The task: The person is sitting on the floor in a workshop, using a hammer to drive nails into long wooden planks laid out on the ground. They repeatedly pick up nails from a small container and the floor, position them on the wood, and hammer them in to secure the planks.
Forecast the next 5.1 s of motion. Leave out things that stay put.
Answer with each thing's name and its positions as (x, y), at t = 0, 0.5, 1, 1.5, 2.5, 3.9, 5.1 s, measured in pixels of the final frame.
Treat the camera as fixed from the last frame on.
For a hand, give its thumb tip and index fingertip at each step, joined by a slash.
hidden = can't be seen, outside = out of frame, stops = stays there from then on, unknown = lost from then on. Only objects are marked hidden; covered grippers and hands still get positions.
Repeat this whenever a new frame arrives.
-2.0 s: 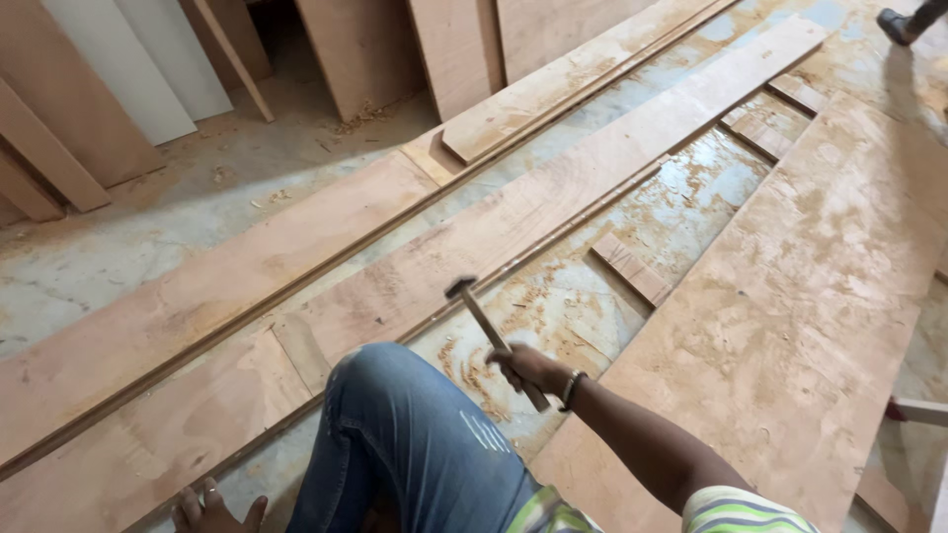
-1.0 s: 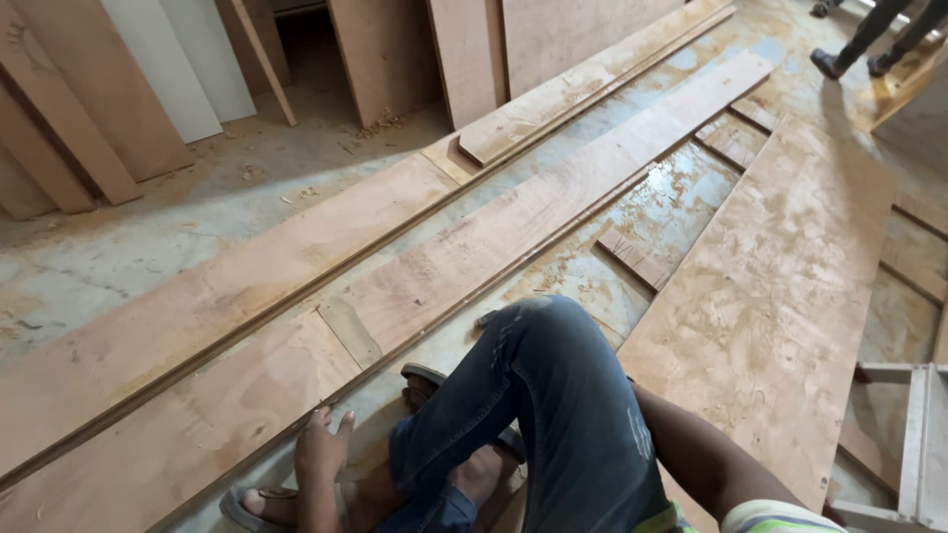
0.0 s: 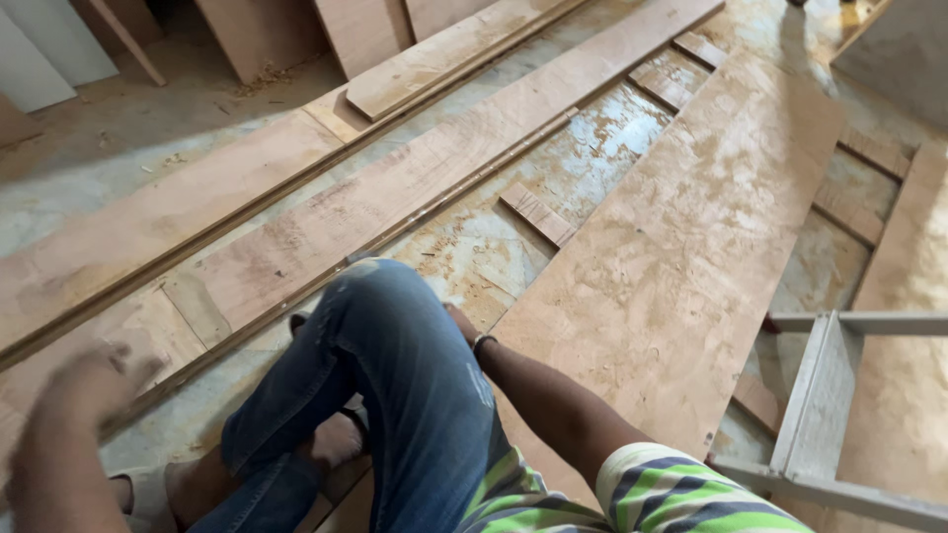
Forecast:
wooden-handled hammer: hidden (181, 179) (249, 199) (338, 213) (378, 216) (373, 203) (147, 371)
long plywood plank with a grey patch: (197, 308) (197, 308) (159, 271) (165, 255) (167, 264) (174, 265) (155, 283)
left hand: (164, 358)/(122, 345) (163, 400)/(140, 423) (161, 356)/(211, 378) (171, 357)/(210, 367) (203, 343)/(216, 367) (213, 304)/(237, 316) (214, 387)/(201, 382)
right hand: (419, 318)/(428, 323) (230, 227)/(248, 239) (219, 220)/(225, 239) (319, 219)/(325, 232) (355, 226)/(362, 234) (362, 219)/(371, 223) (193, 392)/(195, 385)

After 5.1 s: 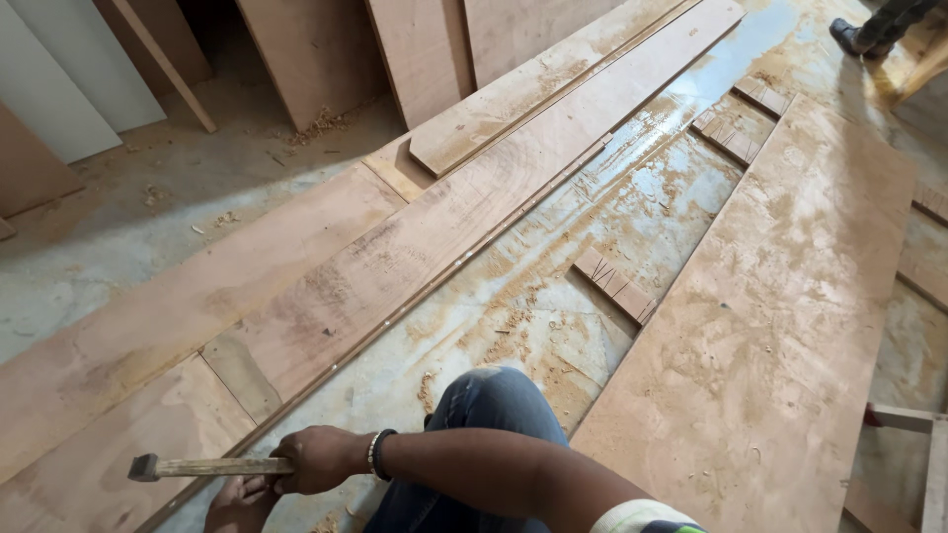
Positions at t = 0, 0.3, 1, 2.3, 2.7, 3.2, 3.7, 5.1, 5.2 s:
wooden-handled hammer: (230, 466) (248, 457) (255, 441) (281, 416) (273, 426) stops
left hand: (289, 470)/(268, 457) (296, 469)/(267, 447) (298, 471)/(266, 455) (300, 473)/(291, 476) (285, 470)/(291, 469) (289, 461)/(289, 470) (289, 470)/(286, 462) (290, 469)/(286, 482) (296, 473)/(288, 479)
right hand: (282, 493)/(278, 479) (291, 481)/(289, 473) (295, 474)/(309, 460) (282, 448)/(289, 443) (280, 456)/(286, 452) (281, 457)/(286, 450) (283, 457)/(290, 449) (288, 458)/(301, 449) (289, 458)/(303, 447)

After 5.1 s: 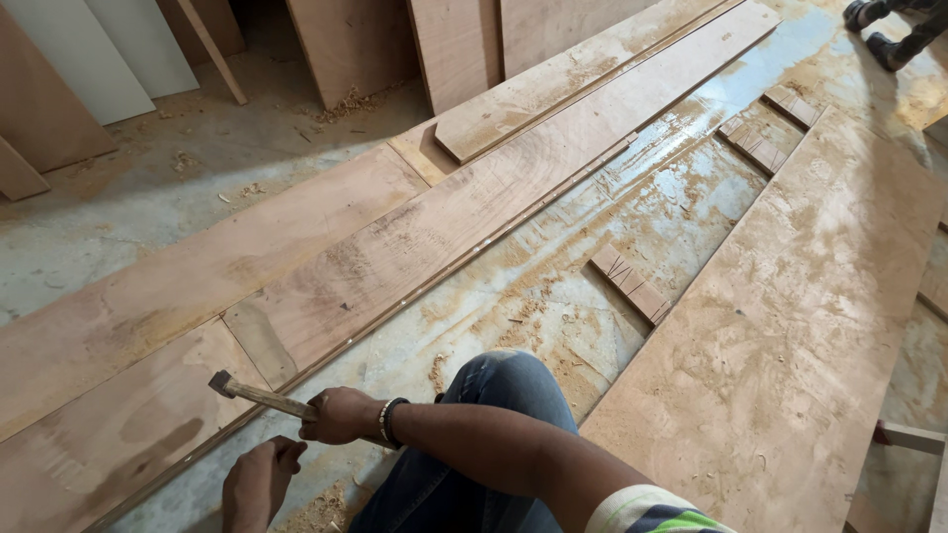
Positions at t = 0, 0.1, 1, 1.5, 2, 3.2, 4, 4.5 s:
wooden-handled hammer: (293, 407) (292, 407) (292, 407) (292, 404) (291, 396) (288, 389) (318, 406) (336, 417)
left hand: (302, 446)/(297, 459) (307, 451)/(300, 457) (308, 446)/(300, 460) (312, 442)/(298, 445) (294, 422)/(289, 454) unknown
right hand: (300, 436)/(313, 428) (301, 435)/(315, 426) (302, 436)/(315, 428) (300, 433)/(312, 423) (299, 426)/(310, 420) (306, 411)/(318, 406) (341, 421)/(338, 424) (350, 439)/(351, 427)

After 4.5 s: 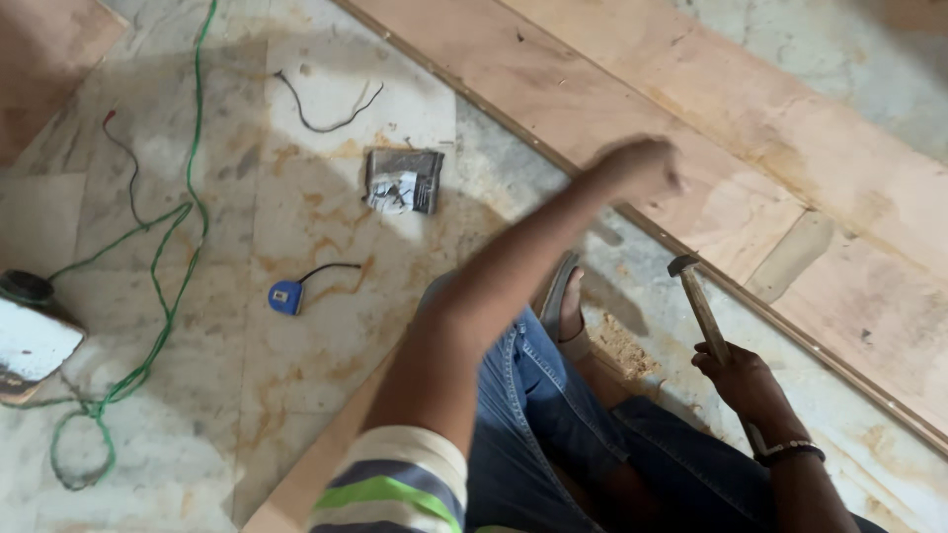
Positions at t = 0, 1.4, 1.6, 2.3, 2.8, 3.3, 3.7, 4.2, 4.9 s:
wooden-handled hammer: (714, 338) (694, 332) (691, 328) (683, 323) (680, 320) (682, 326) (682, 325) (686, 322) (707, 286)
plastic packet of nails: (404, 181) (437, 188) (436, 185) (483, 192) stops
small bunch of steel nails: hidden hidden (429, 210) (639, 249) (658, 263) (642, 266) stops
single steel nail: hidden hidden hidden hidden hidden hidden (625, 222) (645, 163) (625, 179)
left hand: (670, 191)/(656, 182) (441, 215)/(436, 213) (421, 205)/(418, 203) (603, 253)/(601, 248) (603, 253)/(604, 255) (603, 242)/(611, 230) (619, 224)/(621, 227) (651, 175)/(646, 173) (630, 186)/(623, 181)
right hand: (697, 357)/(700, 354) (686, 355)/(691, 351) (684, 349)/(689, 344) (684, 345)/(696, 336) (683, 344)/(691, 337) (683, 349)/(693, 339) (683, 351)/(692, 343) (683, 343)/(687, 347) (699, 316)/(695, 301)

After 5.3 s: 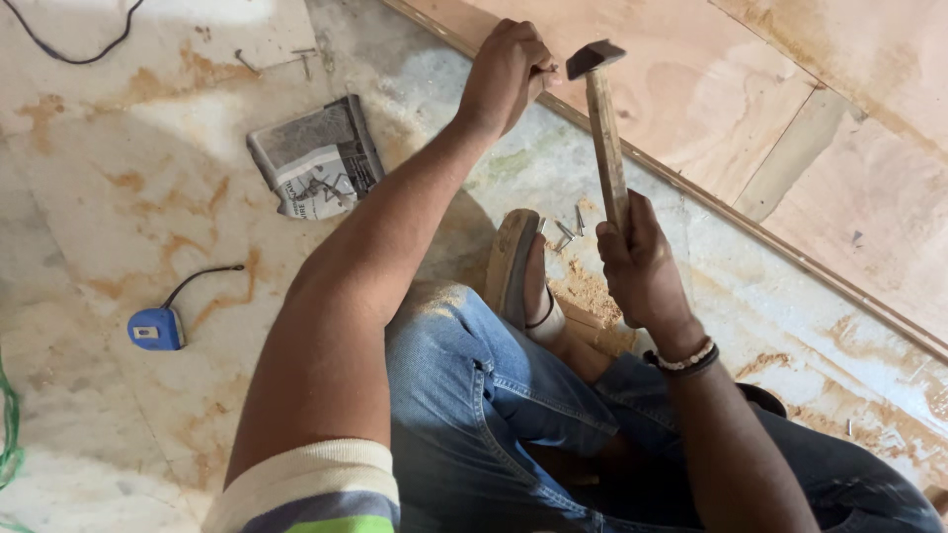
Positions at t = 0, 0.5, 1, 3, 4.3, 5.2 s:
wooden-handled hammer: (613, 175) (611, 152) (605, 163) (555, 223) (612, 255) (606, 255)
left hand: (559, 82)/(544, 74) (558, 86)/(545, 80) (556, 85)/(543, 80) (500, 78)/outside (503, 125)/(511, 86) (514, 123)/(520, 83)
right hand: (605, 225)/(609, 208) (598, 217)/(612, 191) (603, 217)/(611, 202) (581, 254)/(582, 220) (642, 294)/(642, 273) (628, 293)/(632, 270)

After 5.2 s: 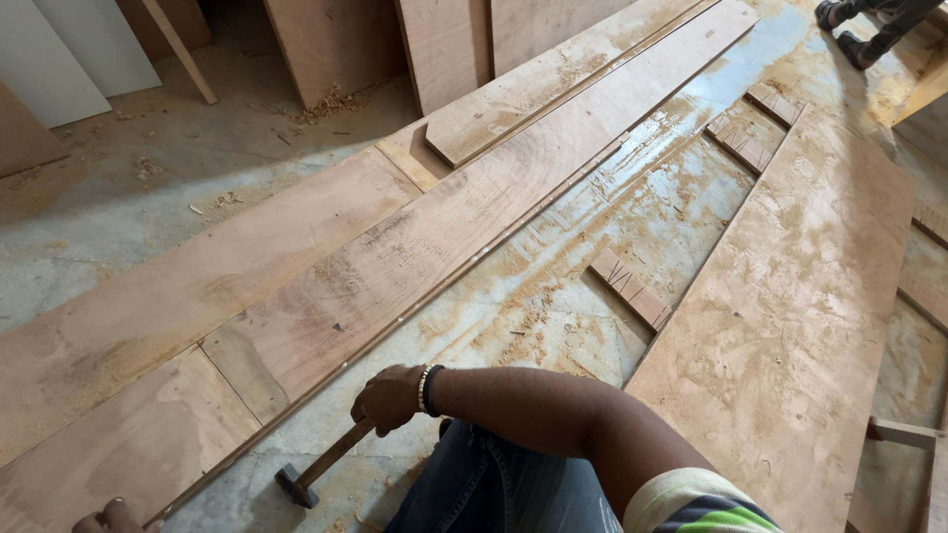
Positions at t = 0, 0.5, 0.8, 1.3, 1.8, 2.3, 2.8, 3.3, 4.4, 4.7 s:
left hand: (168, 506)/(123, 494) (162, 507)/(116, 494) (165, 506)/(117, 492) (161, 510)/(114, 493) (153, 517)/(104, 498) (158, 516)/(111, 497) (156, 513)/(110, 496) (154, 515)/(109, 499) (143, 524)/(99, 513) (143, 519)/(96, 508)

